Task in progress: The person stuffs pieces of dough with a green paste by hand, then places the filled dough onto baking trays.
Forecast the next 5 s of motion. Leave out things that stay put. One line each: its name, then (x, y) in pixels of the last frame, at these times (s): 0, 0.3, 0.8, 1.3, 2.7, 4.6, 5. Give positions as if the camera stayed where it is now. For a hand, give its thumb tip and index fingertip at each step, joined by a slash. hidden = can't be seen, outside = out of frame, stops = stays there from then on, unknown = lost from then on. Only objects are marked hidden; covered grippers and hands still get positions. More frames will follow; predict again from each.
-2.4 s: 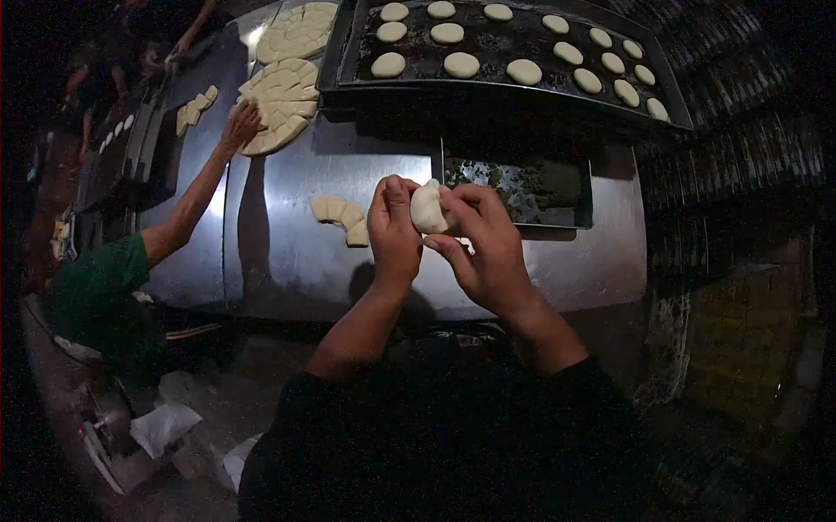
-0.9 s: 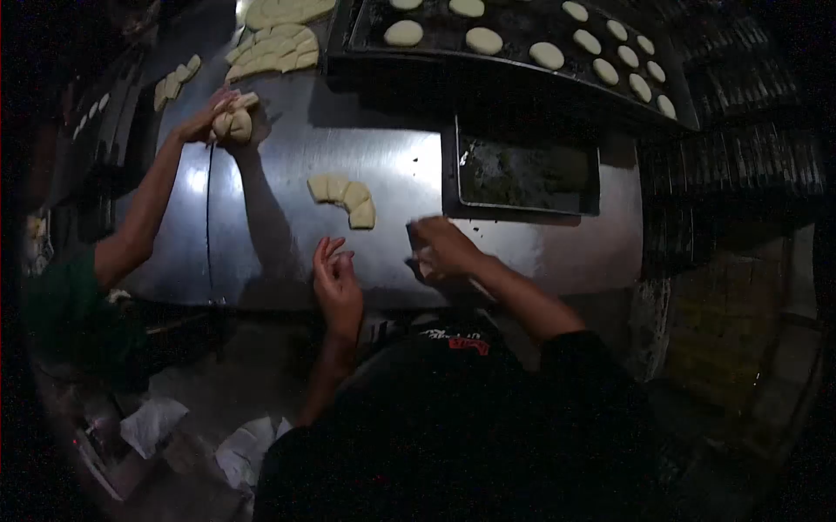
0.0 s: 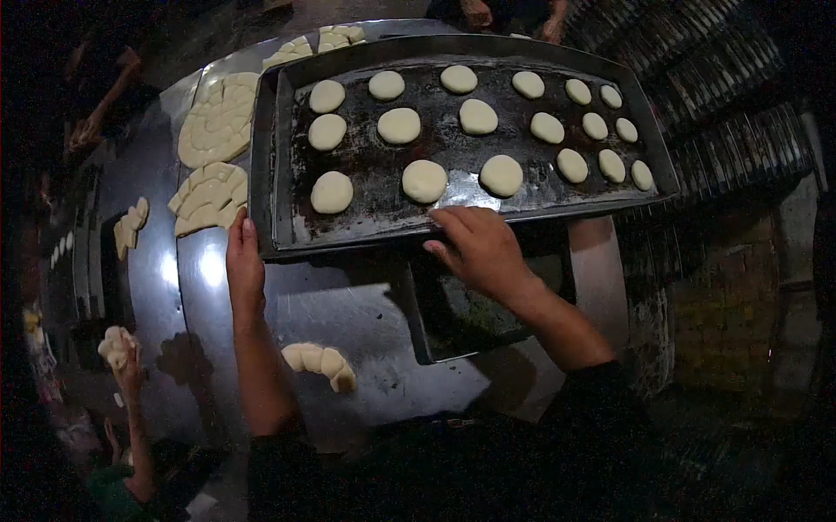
large metal baking tray: (457, 137) (479, 134) (508, 167) (570, 172) (646, 194) (699, 258) (699, 258)
left hand: (247, 221)/(246, 210) (255, 219)/(256, 206) (298, 312)/(314, 304) (341, 162)/(350, 168) (487, 58)/(486, 65) (671, 129)/(668, 135) (703, 249)/(697, 263)
right hand: (431, 244)/(438, 214) (479, 220)/(508, 222) (641, 210)/(629, 209) (648, 265)/(641, 271) (630, 258)/(623, 255) (510, 285)/(512, 269) (430, 258)/(444, 249)

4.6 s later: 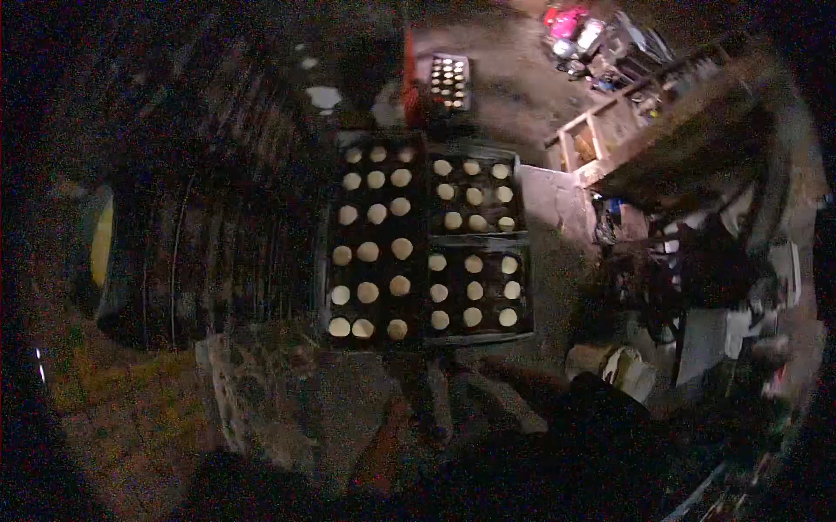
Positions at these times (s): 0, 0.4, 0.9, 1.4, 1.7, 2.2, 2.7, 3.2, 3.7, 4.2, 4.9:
left hand: (297, 358)/(296, 350) (461, 296)/(463, 285) (620, 377)/(620, 370) (627, 437)/(625, 433) (635, 436)/(633, 433) (679, 438)/(679, 435) outside outside outside outside outside
right hand: (523, 376)/(520, 386) (535, 416)/(524, 415) (526, 476)/(523, 476) outside outside (656, 494)/(655, 495) outside outside outside outside outside

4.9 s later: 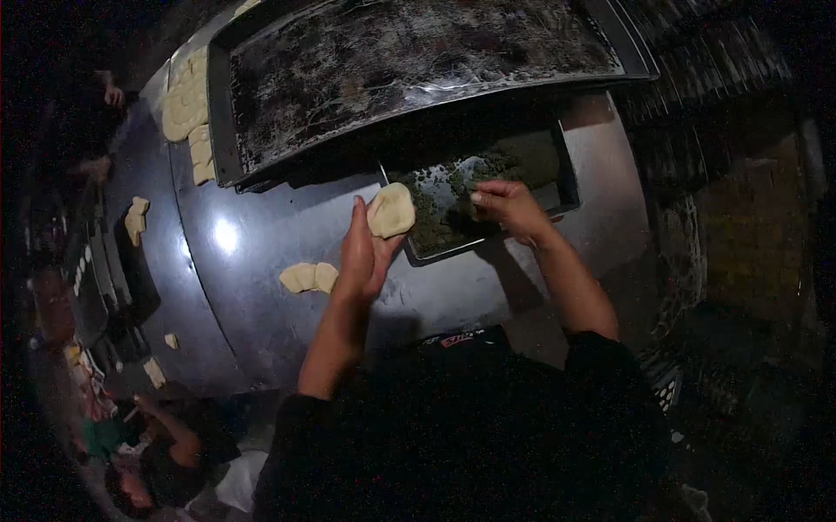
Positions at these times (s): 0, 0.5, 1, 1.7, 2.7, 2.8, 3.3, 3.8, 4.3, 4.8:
piece of dough: (391, 210) (413, 198) (382, 291) (384, 246) (359, 369) (343, 373) (342, 375) (395, 308) (366, 288) (329, 261)
left hand: (355, 200)/(391, 193) (395, 206)/(415, 191) (361, 312)/(372, 288) (361, 277)/(366, 238) (298, 394)/(326, 383) (275, 396)/(310, 386) (289, 383)/(332, 381) (322, 344)/(322, 333) (261, 316)/(261, 306) (290, 286)/(282, 282)
right hand: (474, 198)/(472, 191) (426, 250)/(416, 209) (390, 306)/(375, 285) (382, 276)/(390, 256) (344, 415)/(345, 402) (330, 428)/(333, 415) (333, 428)/(329, 419) (385, 323)/(386, 318) (348, 303)/(345, 274) (306, 282)/(289, 270)

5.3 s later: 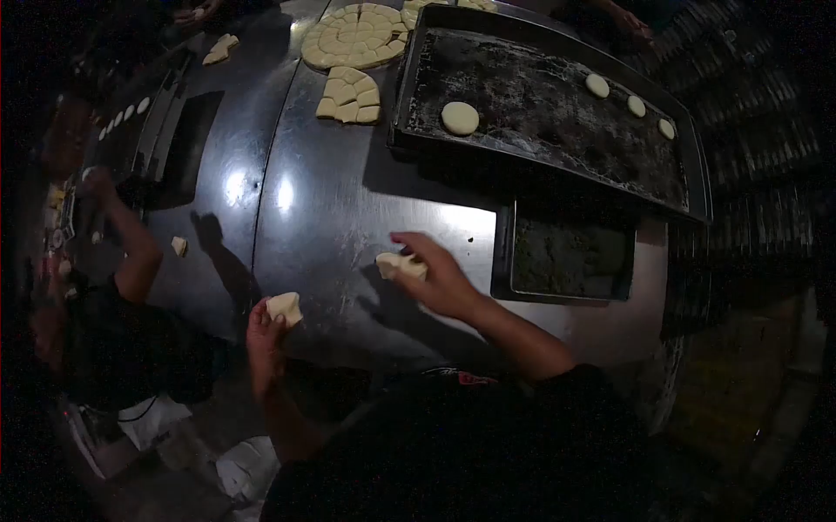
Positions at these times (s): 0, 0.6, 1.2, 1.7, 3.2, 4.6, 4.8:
piece of dough: (283, 309) (403, 392) (445, 285) (445, 263) (522, 245) (476, 447) (454, 419)
left hand: (280, 316)/(271, 300) (374, 401)/(385, 378) (435, 265)/(443, 262) (435, 244)/(444, 244) (522, 239)/(524, 225) (465, 429)/(478, 414) (413, 374)/(456, 360)
right hand: (395, 273)/(394, 235) (403, 401)/(415, 387) (565, 284)/(571, 265) (577, 257)/(577, 256) (528, 269)/(535, 254) (481, 461)/(486, 443) (462, 447)/(475, 431)

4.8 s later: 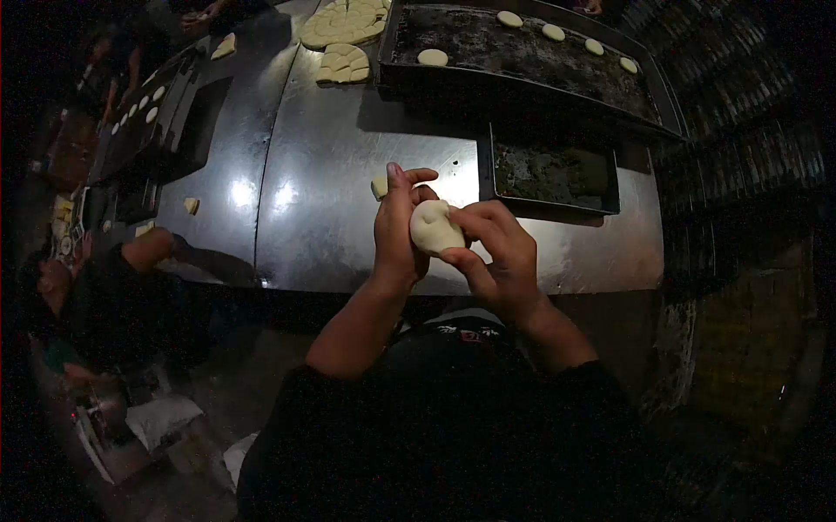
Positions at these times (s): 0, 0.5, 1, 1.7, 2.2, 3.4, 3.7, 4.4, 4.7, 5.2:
piece of dough: (436, 228) (439, 230) (448, 234) (450, 248) (491, 62) stops
piece of dough: (380, 188) (380, 188) (380, 188) (392, 189) (370, 183) (478, 175) (439, 190) (422, 182) (453, 181) (461, 176)
piece of dough: (403, 189) (403, 189) (403, 189) (403, 189) (400, 187) (356, 217) stops
left hand: (390, 169)/(433, 178) (435, 202)/(467, 213) (346, 257)/(351, 258) (400, 185)/(386, 182) (378, 171)/(372, 164) (433, 166)/(460, 180) (438, 172)/(442, 180) (417, 164)/(424, 172) (433, 157)/(457, 168) (456, 168)/(469, 172)
right hand: (445, 244)/(457, 227) (447, 239)/(443, 222) (443, 186)/(444, 174) (453, 243)/(453, 230) (475, 85)/(476, 73) (471, 207)/(478, 193) (554, 169)/(556, 151) (554, 167)/(554, 169) (491, 174)/(488, 165) (474, 210)/(476, 170)

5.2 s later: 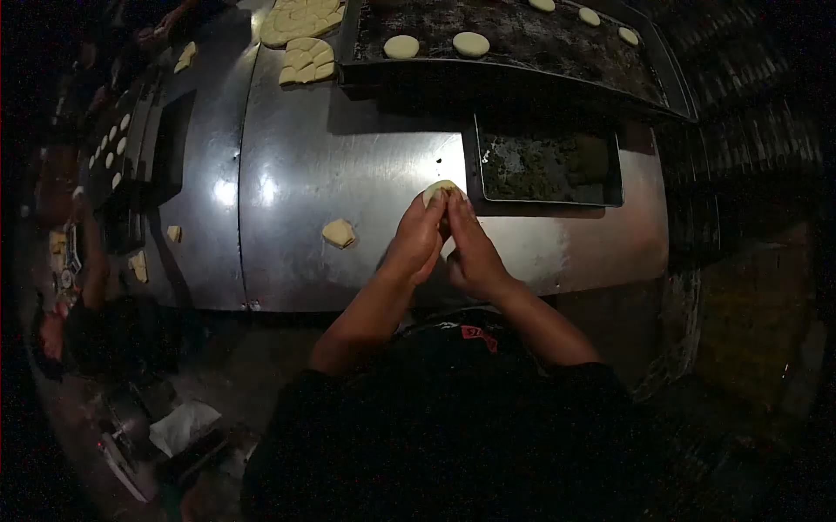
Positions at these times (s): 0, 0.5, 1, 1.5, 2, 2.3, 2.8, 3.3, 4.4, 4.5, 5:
piece of dough: (440, 194) (445, 140) (461, 164) (450, 210) (425, 278) (413, 267) (430, 260) hidden (533, 54) stops
piece of dough: (338, 234) (338, 234) (338, 234) (338, 234) (338, 234) (338, 234) (338, 234) (338, 234) (362, 162) (383, 157) (404, 237)
left hand: (434, 189)/(450, 187) (441, 132)/(458, 134) (453, 162)/(453, 144) (416, 226)/(413, 197) (389, 248)/(417, 248) (376, 219)/(420, 237) (409, 241)/(419, 246) (313, 241)/(307, 233) (360, 153)/(355, 150) (364, 143)/(368, 146) (376, 212)/(399, 220)
right hand: (458, 234)/(456, 193) (461, 150)/(464, 140) (465, 178)/(476, 151) (463, 222)/(466, 201) (433, 294)/(435, 271) (406, 300)/(420, 264) (429, 260)/(430, 253) (397, 227)/(400, 199) (459, 102)/(464, 77) (402, 161)/(412, 126) (404, 185)/(414, 219)

